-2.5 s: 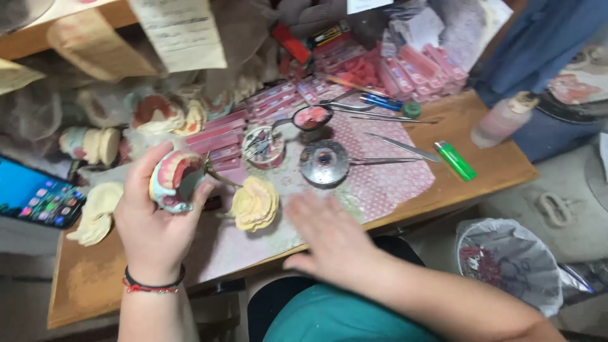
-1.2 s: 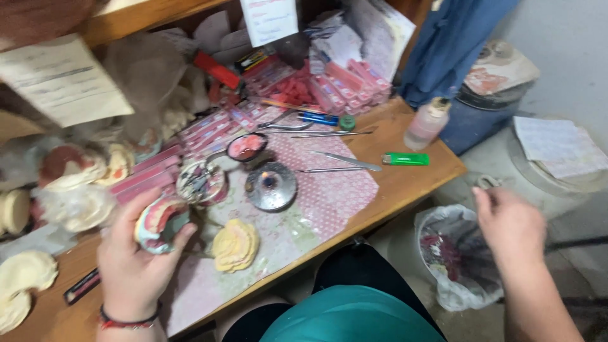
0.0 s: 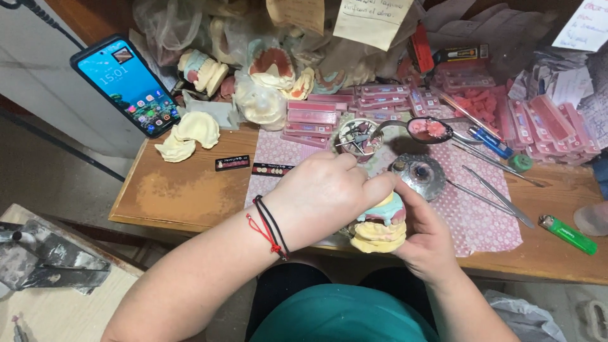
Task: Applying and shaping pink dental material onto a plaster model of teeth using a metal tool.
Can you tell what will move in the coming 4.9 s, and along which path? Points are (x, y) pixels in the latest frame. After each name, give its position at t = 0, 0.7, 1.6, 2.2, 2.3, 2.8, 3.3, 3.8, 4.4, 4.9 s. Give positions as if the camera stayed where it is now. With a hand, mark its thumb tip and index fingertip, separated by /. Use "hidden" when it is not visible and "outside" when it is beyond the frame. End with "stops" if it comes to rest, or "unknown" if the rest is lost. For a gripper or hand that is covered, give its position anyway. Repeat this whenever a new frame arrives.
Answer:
plaster dental model on brass articulator: (380, 222) (382, 221) (375, 218) (375, 217) (374, 217) (373, 216) (368, 215) (367, 213) stops
left hand: (362, 188)/(376, 183) (363, 188)/(376, 185) (368, 179)/(397, 175) (368, 180)/(395, 174) (368, 180)/(394, 174) (372, 188)/(395, 175) (368, 188)/(390, 176) (337, 190)/(367, 164) (321, 132)/(321, 119) (324, 131)/(319, 135)
right hand: (375, 239)/(391, 181) (376, 237)/(394, 179) (372, 238)/(398, 193) (371, 238)/(396, 195) (370, 236)/(395, 195) (366, 236)/(396, 193) (363, 234)/(389, 193) (363, 242)/(396, 191) (414, 220)/(445, 212) (427, 222)/(444, 215)

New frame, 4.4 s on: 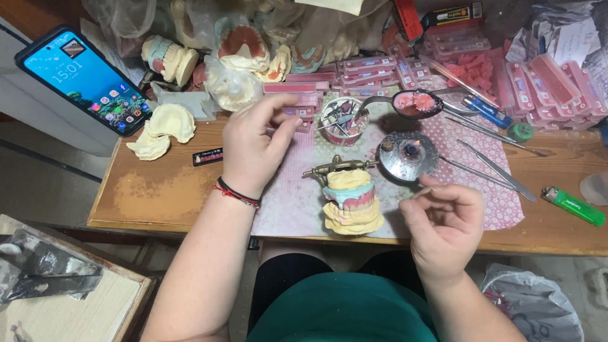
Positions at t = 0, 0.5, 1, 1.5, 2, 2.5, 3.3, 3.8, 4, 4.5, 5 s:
left hand: (297, 119)/(296, 104) (300, 117)/(296, 122) (299, 116)/(291, 131) (299, 116)/(289, 132) (322, 178)/(344, 167) (322, 191)/(355, 166) (321, 195)/(345, 171) stops
right hand: (405, 206)/(437, 195) (418, 207)/(436, 199) (418, 204)/(427, 201) (415, 210)/(423, 204) (371, 238)/(399, 229) (373, 235)/(398, 228) (367, 240)/(392, 234) stops

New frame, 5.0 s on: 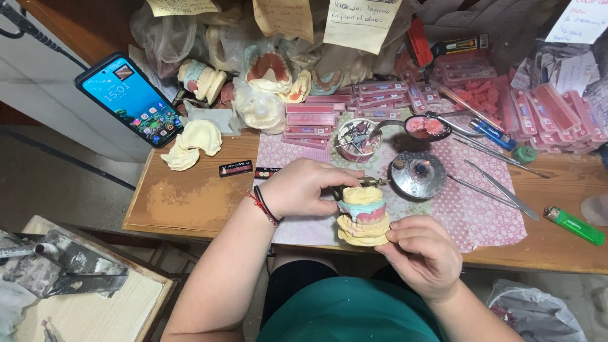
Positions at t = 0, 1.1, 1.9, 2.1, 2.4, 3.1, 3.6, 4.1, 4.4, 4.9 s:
black card with several denture teeth: (267, 173) (278, 173) (270, 178) (271, 178) (270, 178) (271, 179) (279, 172) (288, 168) (285, 164) (244, 158)
left hand: (336, 206)/(360, 185) (257, 168)/(265, 162) (263, 185)/(264, 171) (262, 187)/(262, 173) (259, 187)/(261, 176) (259, 188)/(262, 178) (270, 177)/(274, 162) (275, 176)/(273, 180) (276, 171)/(272, 172) (312, 167)/(300, 170)
right hand: (379, 248)/(402, 243) (403, 261)/(408, 247) (258, 240)/(286, 211) (257, 240)/(287, 213) (259, 240)/(286, 215) (260, 240)/(286, 216) (260, 240)/(287, 210) (261, 237)/(286, 205) (263, 237)/(284, 204) (399, 252)/(400, 253)

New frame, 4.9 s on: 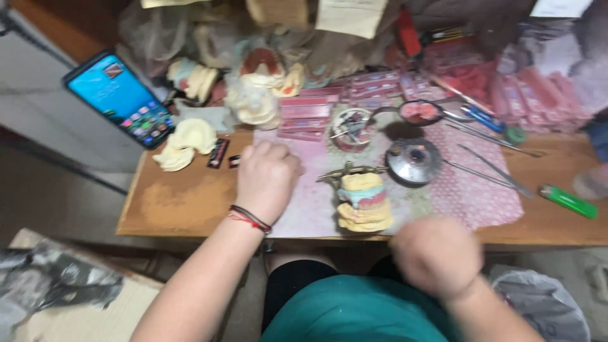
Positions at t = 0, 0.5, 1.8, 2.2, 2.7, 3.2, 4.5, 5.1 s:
plaster dental model on brass articulator: (363, 199) (361, 202) (364, 176) (380, 194) (372, 187) stops
metal wax spatula: (477, 174) (471, 175) (478, 173) (464, 174) (467, 166) (464, 143) stops
black card with several denture teeth: (235, 161) (248, 160) stops
left hand: (304, 167)/(292, 170) (328, 190)/(370, 169) (382, 186)/(359, 152) (396, 211)/(386, 180) (386, 201)/(376, 180) (385, 202)/(375, 181) (384, 201)/(373, 182) (385, 201)/(375, 177)
right hand: (396, 245)/(396, 247) (489, 186)/(490, 184) (474, 161)/(456, 151) (483, 165)/(453, 162) (480, 164)/(473, 164) (473, 144)/(462, 137) (479, 139)/(462, 136) (478, 143)/(462, 132)

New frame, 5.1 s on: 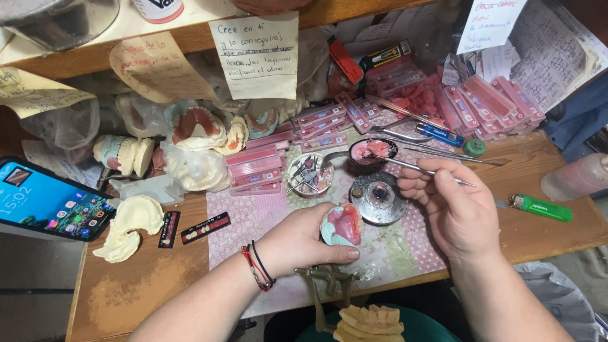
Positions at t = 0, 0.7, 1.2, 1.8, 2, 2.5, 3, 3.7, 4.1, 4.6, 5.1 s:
metal wax spatula: (422, 170) (403, 234) (374, 250) (365, 255) (364, 253) (362, 250) (377, 253) (360, 257) (411, 228) (425, 178) (387, 242)
left hand: (356, 256)/(343, 223) (354, 262)/(354, 221) (352, 268)/(354, 227) (349, 268)/(351, 231) (348, 269)/(352, 229) (347, 269)/(352, 231) (347, 269)/(353, 229) (346, 269)/(353, 228) (348, 269)/(351, 224) (349, 268)/(353, 222) (348, 270)/(360, 225)
right hand: (440, 173)/(421, 162) (421, 241)/(402, 233) (393, 273)/(378, 263) (384, 284)/(368, 274) (384, 285)/(371, 274) (378, 279)/(369, 266) (403, 289)/(389, 264) (372, 287)/(361, 274) (434, 256)/(421, 240) (439, 181)/(424, 173) (418, 268)/(397, 252)

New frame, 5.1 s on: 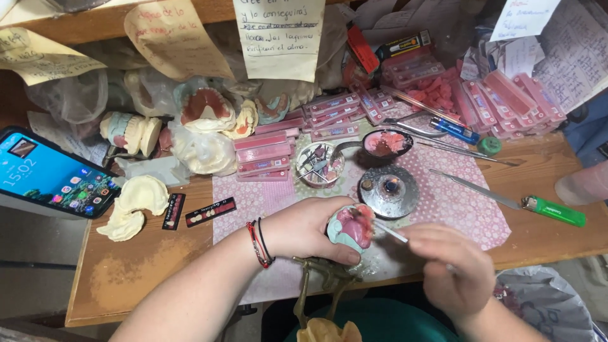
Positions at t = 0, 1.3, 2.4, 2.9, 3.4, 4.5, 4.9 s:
plaster dental model on brass articulator: (349, 236) (350, 241) (350, 246) (348, 245) (271, 224) (256, 254) (329, 252)
metal wax spatula: (399, 237) (419, 204) (416, 233) (489, 203) (450, 206) (444, 239) hidden
left hand: (357, 262)/(370, 218) (357, 270)/(371, 217) (354, 275)/(373, 226) (353, 273)/(371, 216) (298, 247)/(293, 191) (272, 284)/(273, 218) (322, 286)/(349, 238)
right hand: (431, 265)/(410, 247) (439, 203)/(425, 200) (444, 238)/(425, 229) (521, 221)/(499, 203) (458, 208)/(453, 201) (331, 211)/(323, 202) (389, 225)/(388, 212)

